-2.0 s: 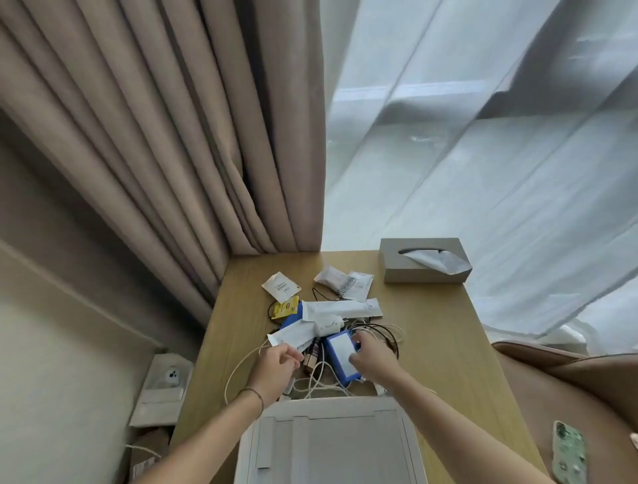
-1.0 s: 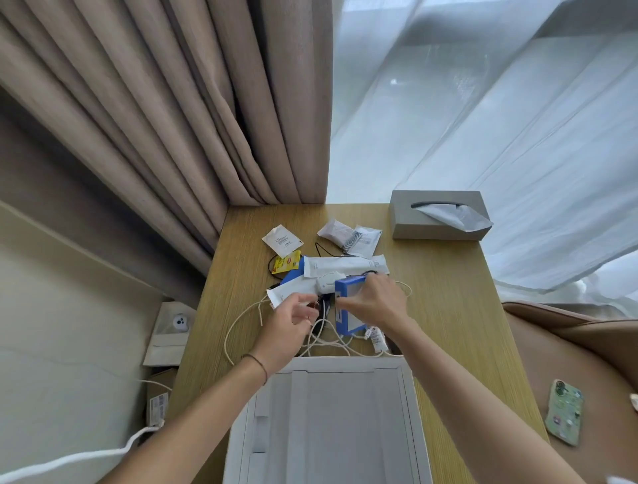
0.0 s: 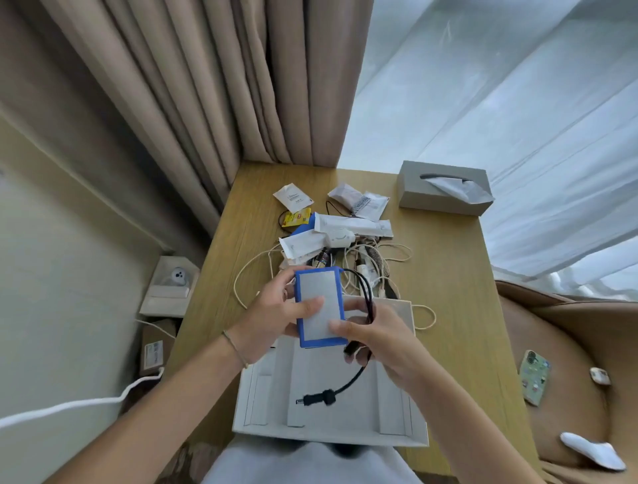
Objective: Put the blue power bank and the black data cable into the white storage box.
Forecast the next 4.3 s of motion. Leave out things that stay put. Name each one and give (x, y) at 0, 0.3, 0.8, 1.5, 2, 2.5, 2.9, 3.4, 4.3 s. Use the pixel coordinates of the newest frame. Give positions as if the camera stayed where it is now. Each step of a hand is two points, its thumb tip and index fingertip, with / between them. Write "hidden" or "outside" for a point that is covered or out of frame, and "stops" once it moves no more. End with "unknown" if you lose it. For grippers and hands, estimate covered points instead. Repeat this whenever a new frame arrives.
blue power bank with black cable: (321, 307) (322, 339) (335, 385) (334, 408) stops
blue power bank with black cable: (304, 227) (304, 227) (304, 227) (304, 227) (304, 227) (304, 227) (304, 227) (304, 227) (306, 210)
left hand: (327, 298)/(319, 272) (274, 290)/(275, 274) (255, 327)/(258, 288) (278, 332)/(302, 305) (327, 377)/(337, 365) (333, 379)/(345, 367) (279, 269)/(291, 265) (282, 223)/(290, 227) (311, 223)/(300, 222)
right hand: (326, 325)/(333, 314) (324, 352)/(332, 357) (343, 373)/(341, 369) (343, 373)/(350, 370) (366, 368)/(359, 365) (358, 362)/(358, 363) (338, 274)/(330, 270) (329, 246)/(321, 241) (342, 255)/(332, 252)

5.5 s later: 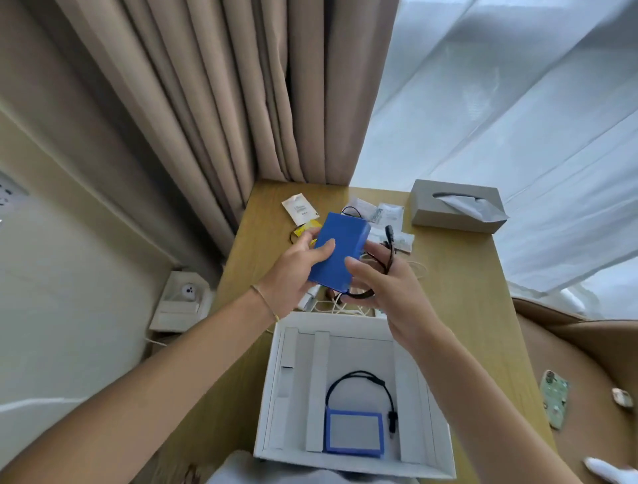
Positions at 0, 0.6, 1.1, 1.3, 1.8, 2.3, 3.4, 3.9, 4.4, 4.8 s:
blue power bank with black cable: (339, 251) (348, 353) (353, 357) (359, 360) (356, 352) (358, 351) (365, 354) stops
left hand: (335, 242)/(335, 233) (350, 298)/(355, 332) (330, 341)/(328, 344) (337, 335)/(336, 343) (331, 364)/(337, 362) (346, 413)/(365, 381) (356, 390)/(368, 387) (350, 381)/(358, 370) (360, 389)/(377, 382) (350, 378)/(370, 368)
right hand: (346, 262)/(347, 244) (376, 370)/(356, 342) (362, 353)/(355, 321) (357, 374)/(360, 343) (366, 373)/(375, 352) (367, 374)/(374, 340) (390, 379)/(373, 371) (373, 393)/(361, 371) (377, 395)/(373, 396) (367, 397)/(364, 402)

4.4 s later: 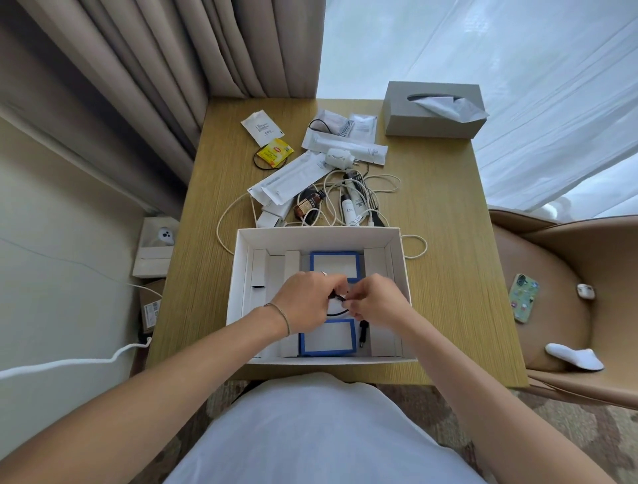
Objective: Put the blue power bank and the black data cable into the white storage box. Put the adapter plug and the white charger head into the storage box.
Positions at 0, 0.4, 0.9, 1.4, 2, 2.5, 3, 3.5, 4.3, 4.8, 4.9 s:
small brown bottle with tan label: (308, 203) (308, 203) (308, 203) (308, 203) (308, 203) (318, 199) (314, 188) (285, 200) (292, 284) (278, 280) (279, 282)
white tube with black cap: (349, 211) (349, 211) (349, 211) (349, 211) (349, 211) (349, 211) (351, 212) (348, 208) (328, 247) (321, 303) (319, 308)
left hand: (328, 297)/(344, 289) (319, 289)/(339, 278) (314, 303)/(317, 299) (318, 280)/(329, 269) (305, 193)/(314, 195) (316, 199)/(315, 191) (317, 177)/(314, 169) (286, 186)/(286, 173) (295, 282)/(294, 278) (292, 284)/(273, 280) (296, 284)/(274, 281)
right hand: (346, 301)/(343, 303) (338, 305)/(335, 310) (336, 306)/(337, 309) (337, 273)/(333, 285) (359, 203)/(352, 202) (375, 201)/(366, 202) (359, 204)/(358, 206) (341, 200)/(347, 204) (328, 242)/(326, 242) (326, 303)/(325, 294) (326, 311)/(324, 301)

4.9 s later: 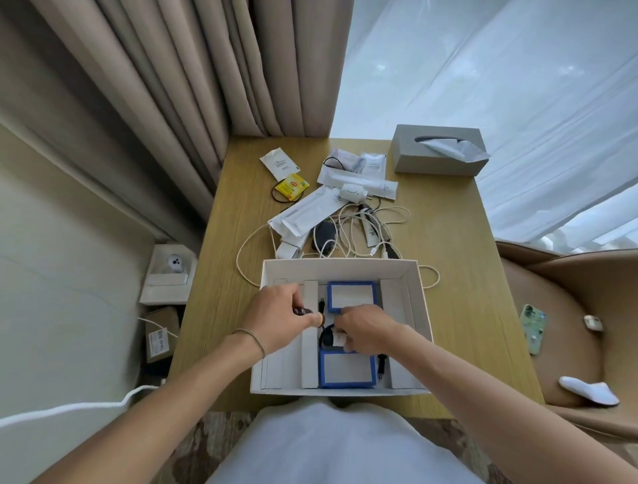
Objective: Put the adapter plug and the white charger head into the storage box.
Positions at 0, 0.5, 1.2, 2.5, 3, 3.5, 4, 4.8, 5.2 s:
small brown bottle with tan label: (303, 312) (344, 313) (358, 323) stops
white tube with black cap: (338, 338) (352, 343) stops
white charger head: (287, 251) (287, 251) (287, 251) (287, 251) (285, 249) (279, 239) (277, 218) (250, 227) (241, 228)
small brown bottle with tan label: (301, 276) (301, 276) (301, 276) (301, 276) (301, 276) (301, 276) (301, 276) (295, 271) (287, 267)
left hand: (321, 315)/(300, 311) (345, 315)/(334, 308) (353, 313)/(356, 310) (246, 248)/(256, 244) (249, 248)/(258, 244) (263, 240)/(262, 227) (280, 219)/(284, 216) (255, 222)/(263, 225) (253, 233)/(261, 231)
right hand: (345, 342)/(343, 331) (371, 325)/(357, 322) (386, 286)/(371, 283) (298, 250)/(280, 239) (292, 258)/(289, 235) (280, 250)/(286, 237) (275, 228)/(286, 235) (301, 261)/(304, 263) (285, 262)/(299, 259)

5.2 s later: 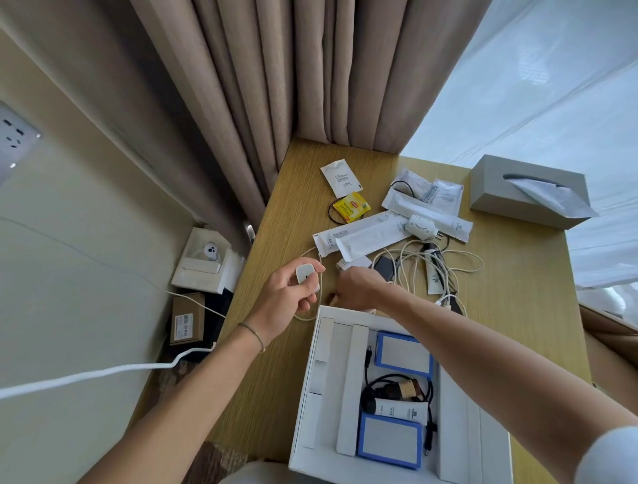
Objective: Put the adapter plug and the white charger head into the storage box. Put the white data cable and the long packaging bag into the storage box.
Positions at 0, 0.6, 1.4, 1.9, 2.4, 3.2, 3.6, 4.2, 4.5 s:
white charger head: (306, 274) (352, 331) (363, 389) (389, 383) (394, 385) (385, 389) stops
small brown bottle with tan label: (334, 300) (409, 317) (375, 347) stops
white data cable: (320, 279) (320, 279) (320, 279) (320, 279) (320, 279) (320, 279) (399, 272) (279, 167) (283, 163)
left hand: (315, 277)/(324, 275) (355, 307)/(365, 326) (368, 380)/(371, 379) (400, 375)/(378, 358) (407, 376)/(384, 360) (411, 303)/(405, 304) (395, 269)/(411, 281) (179, 146)/(190, 165) (240, 168)/(273, 185)
right hand: (335, 299)/(352, 299) (407, 315)/(398, 301) (370, 340)/(381, 358) (420, 360)/(415, 369) (426, 371)/(421, 376) (469, 334)/(467, 348) (449, 294)/(452, 261) (393, 252)/(386, 277) (380, 260)/(368, 284)

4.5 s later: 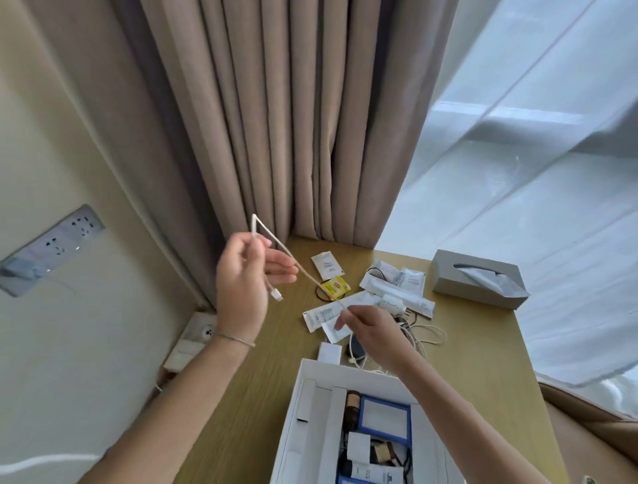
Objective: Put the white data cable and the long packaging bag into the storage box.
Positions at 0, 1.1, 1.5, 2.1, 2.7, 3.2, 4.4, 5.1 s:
white data cable: (279, 244) (301, 252) (371, 331) (377, 418) (369, 457) (364, 463) (368, 441) (368, 441)
long white packaging bag: (331, 309) (331, 309) (331, 309) (331, 309) (331, 309) (331, 309) (348, 302) (350, 301)
left hand: (255, 239)/(272, 249) (310, 261)/(324, 275) (370, 323)/(372, 350) (361, 367)/(368, 386) (357, 448)/(345, 448) (331, 438)/(334, 449) (328, 311)/(332, 307) (334, 305)/(333, 301)
right hand: (343, 310)/(335, 329) (418, 332)/(418, 346) (385, 332)/(395, 342) (408, 398)/(397, 417) (392, 424)/(396, 444) (400, 442)/(391, 443) (382, 324)/(372, 320) (376, 319)/(366, 318)

